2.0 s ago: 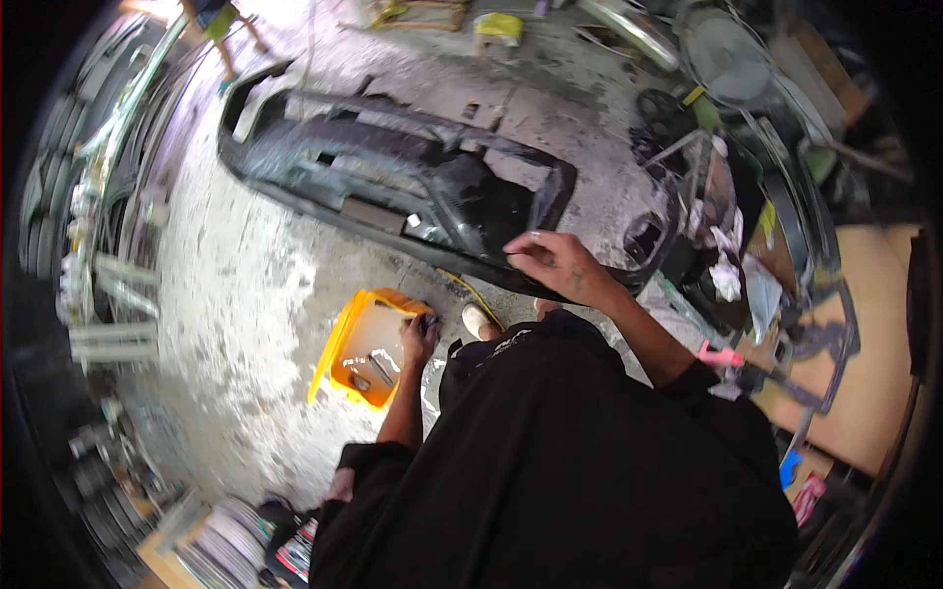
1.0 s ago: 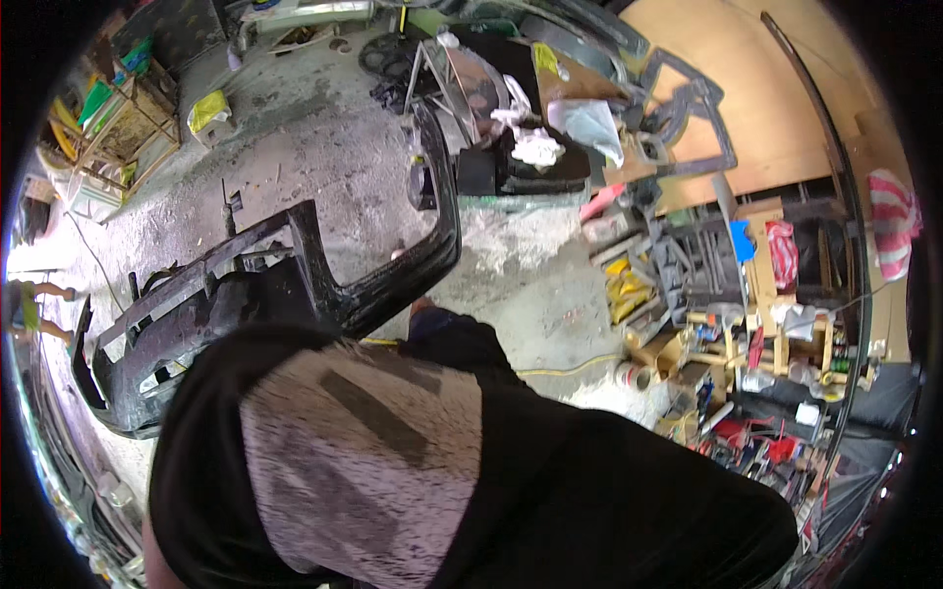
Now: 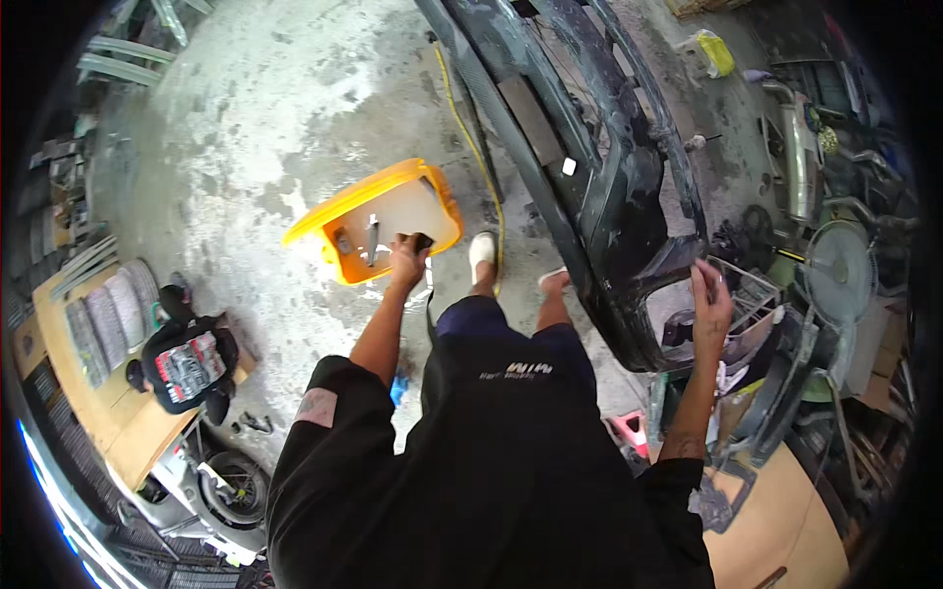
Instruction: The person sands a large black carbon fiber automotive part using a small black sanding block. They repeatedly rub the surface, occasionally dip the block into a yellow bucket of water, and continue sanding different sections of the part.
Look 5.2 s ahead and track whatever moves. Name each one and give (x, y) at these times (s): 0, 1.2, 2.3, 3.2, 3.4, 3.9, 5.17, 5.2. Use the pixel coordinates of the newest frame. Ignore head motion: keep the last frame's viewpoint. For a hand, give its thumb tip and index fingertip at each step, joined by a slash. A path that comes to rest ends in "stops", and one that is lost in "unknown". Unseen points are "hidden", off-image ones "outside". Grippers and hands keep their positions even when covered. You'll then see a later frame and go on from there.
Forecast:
small black sanding block wrapped in sandpaper: (421, 241) (649, 249) hidden (655, 263) (656, 250) (665, 253) stops
left hand: (426, 252)/(419, 234) (661, 264)/(664, 247) (668, 239)/(663, 238) (663, 268)/(657, 268) (662, 262)/(655, 261) (671, 265)/(666, 262) (680, 267)/(682, 256) (683, 264)/(685, 253)
right hand: (695, 273)/(696, 262) (671, 193)/(680, 182) (663, 182)/(669, 176) (664, 195)/(656, 182) stops

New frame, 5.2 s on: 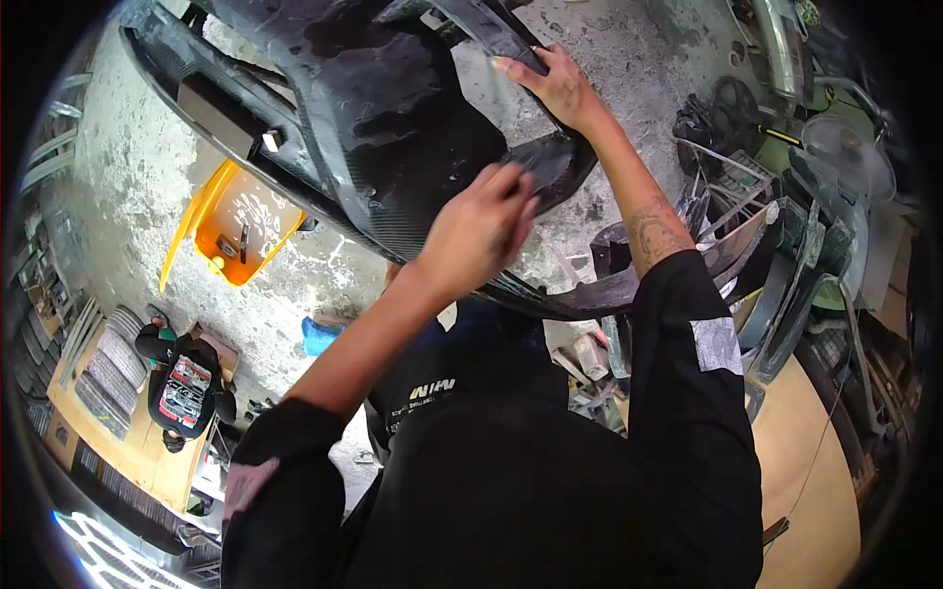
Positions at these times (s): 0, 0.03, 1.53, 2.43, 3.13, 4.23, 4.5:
small black sanding block wrapped in sandpaper: (522, 183) (522, 182) (532, 140) hidden hidden hidden hidden
left hand: (542, 198)/(544, 179) (551, 191)/(553, 171) (555, 146)/(549, 139) (549, 153)/(547, 149) (545, 150)/(544, 145) (535, 165)/(529, 162) (543, 149)/(539, 145)

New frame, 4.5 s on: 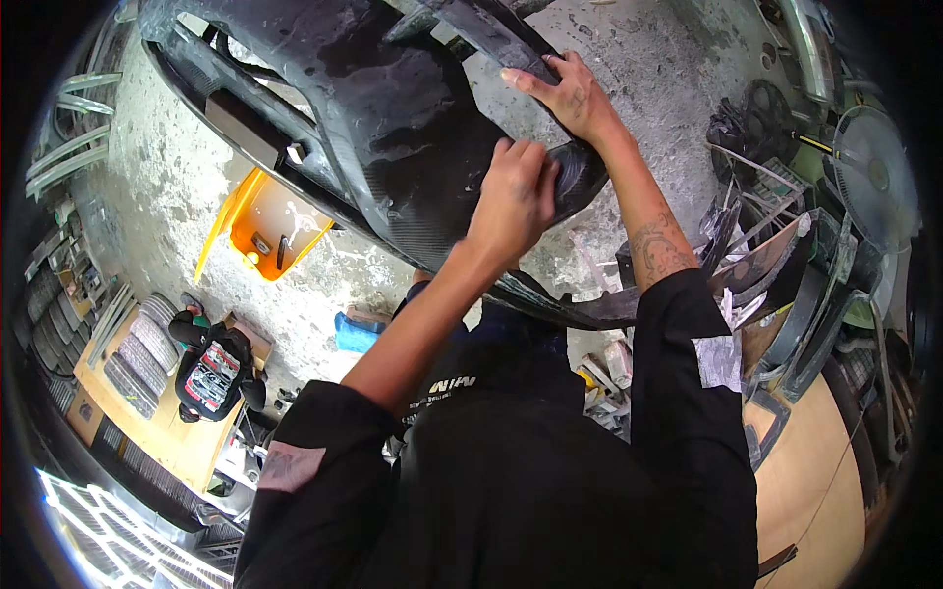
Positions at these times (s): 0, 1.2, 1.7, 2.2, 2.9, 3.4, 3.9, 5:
left hand: (551, 159)/(547, 155) (544, 157)/(537, 158) (546, 156)/(539, 157) (532, 187)/(523, 192) (526, 162)/(519, 165) (525, 183)/(514, 185) (528, 147)/(520, 151) (344, 210)/(357, 207)
right hand: (533, 88)/(496, 77) (527, 89)/(492, 78) (531, 83)/(493, 73) (542, 86)/(509, 70) (518, 88)/(485, 78) (541, 84)/(509, 70) (510, 93)/(490, 76) (442, 419)/(453, 398)

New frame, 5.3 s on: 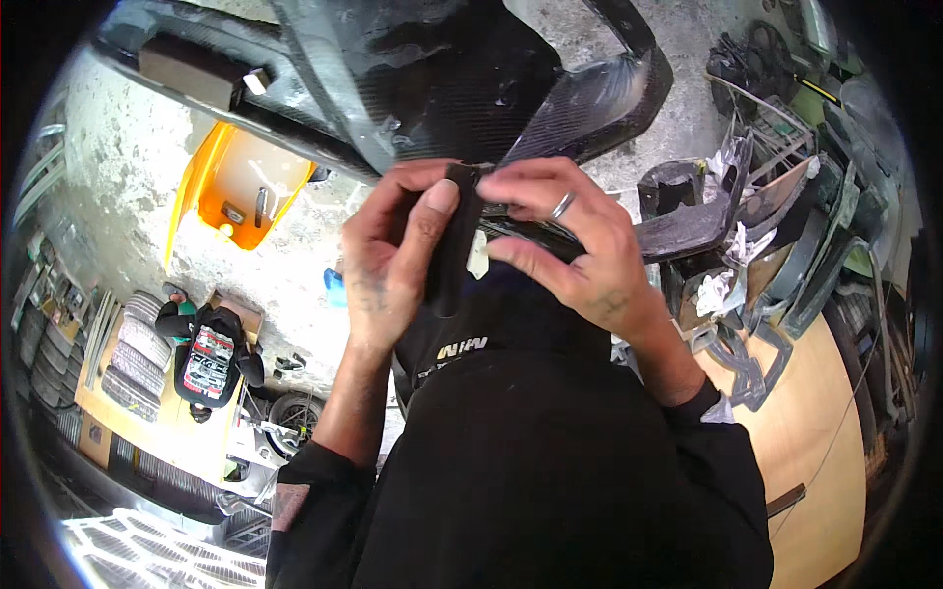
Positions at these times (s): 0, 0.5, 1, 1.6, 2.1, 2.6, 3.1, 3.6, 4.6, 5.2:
small black sanding block wrapped in sandpaper: (454, 239) (480, 199) (513, 196) (509, 216) (424, 245) (405, 245) (448, 224) (535, 111) hidden (562, 68)
left hand: (444, 183)/(456, 170) (485, 203)/(477, 180) (494, 200)/(482, 153) (470, 185)/(443, 105) (402, 237)/(396, 155) (379, 219)/(382, 154) (465, 228)/(453, 171) (546, 118)/(532, 89) (558, 80)/(552, 65) (558, 74)/(551, 63)
right hand: (492, 253)/(498, 198) (506, 208)/(521, 172) (565, 198)/(576, 183) (535, 207)/(541, 175) (469, 227)/(473, 208) (459, 225)/(460, 205) (498, 235)/(478, 212) outside outside (528, 17)/outside

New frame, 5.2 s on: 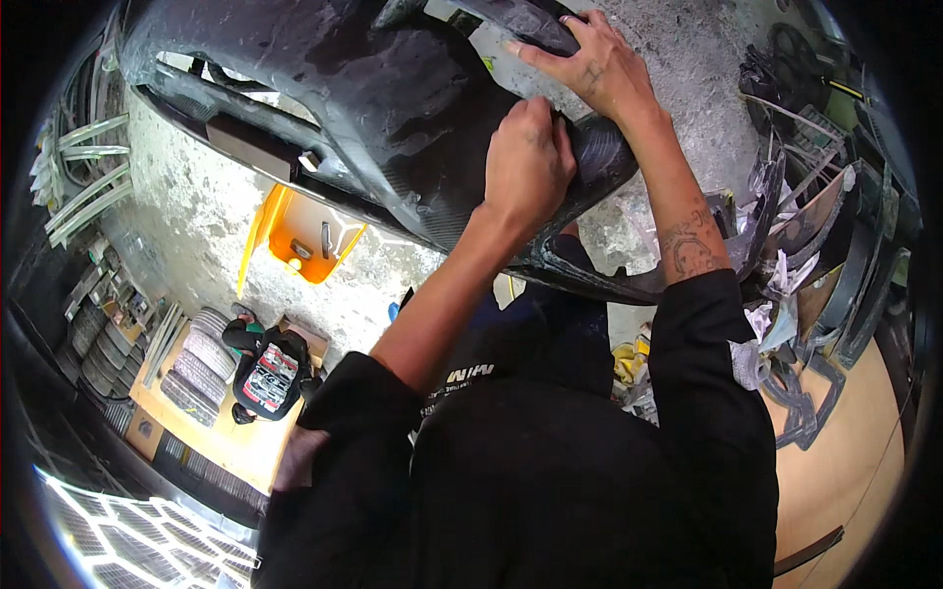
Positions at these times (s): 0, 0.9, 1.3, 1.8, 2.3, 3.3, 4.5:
small black sanding block wrapped in sandpaper: (557, 130) (535, 157) (537, 155) (540, 154) (537, 169) (544, 142) hidden
left hand: (553, 136)/(547, 126) (536, 169)/(538, 142) (550, 147)/(553, 123) (542, 164)/(537, 158) (543, 162)/(538, 157) (547, 146)/(543, 136) (549, 148)/(550, 134)
right hand: (528, 80)/(559, 18) (519, 70)/(566, 23) (530, 73)/(560, 24) (531, 65)/(560, 25) (518, 67)/(567, 24) stops

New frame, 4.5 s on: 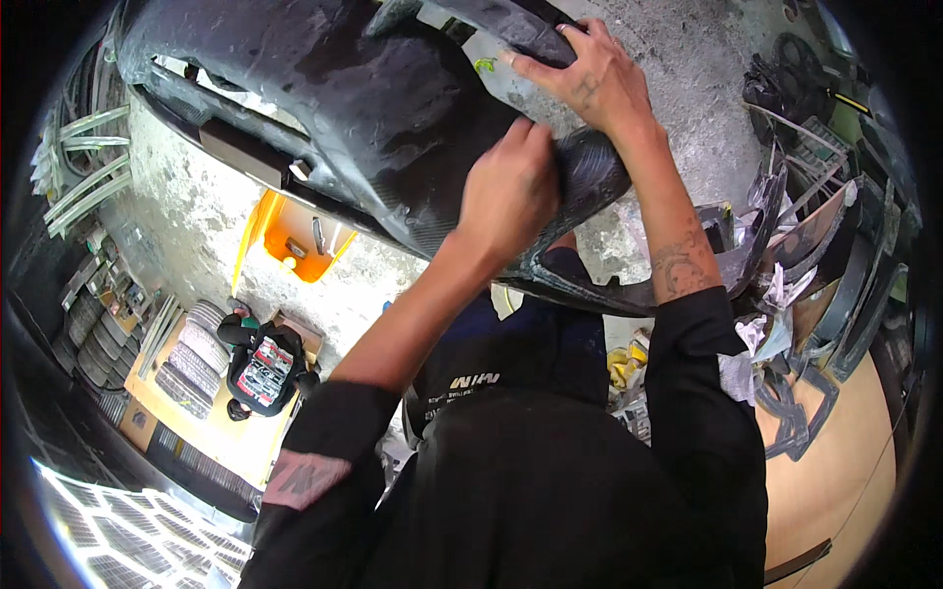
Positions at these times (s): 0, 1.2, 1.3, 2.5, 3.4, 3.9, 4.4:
small black sanding block wrapped in sandpaper: hidden (299, 305) (293, 302) (412, 266) (549, 155) (566, 125) (473, 272)
left hand: (546, 160)/(548, 145) (306, 271)/(298, 251) (286, 281)/(279, 264) (424, 261)/(405, 235) (553, 164)/(541, 145) (579, 130)/(568, 113) (489, 268)/(474, 247)
right hand: (515, 72)/(568, 30) (540, 63)/(574, 41) (542, 62)/(575, 41) (585, 62)/(567, 42) (533, 70)/(559, 29) (569, 67)/(507, 59) (544, 68)/(539, 41)

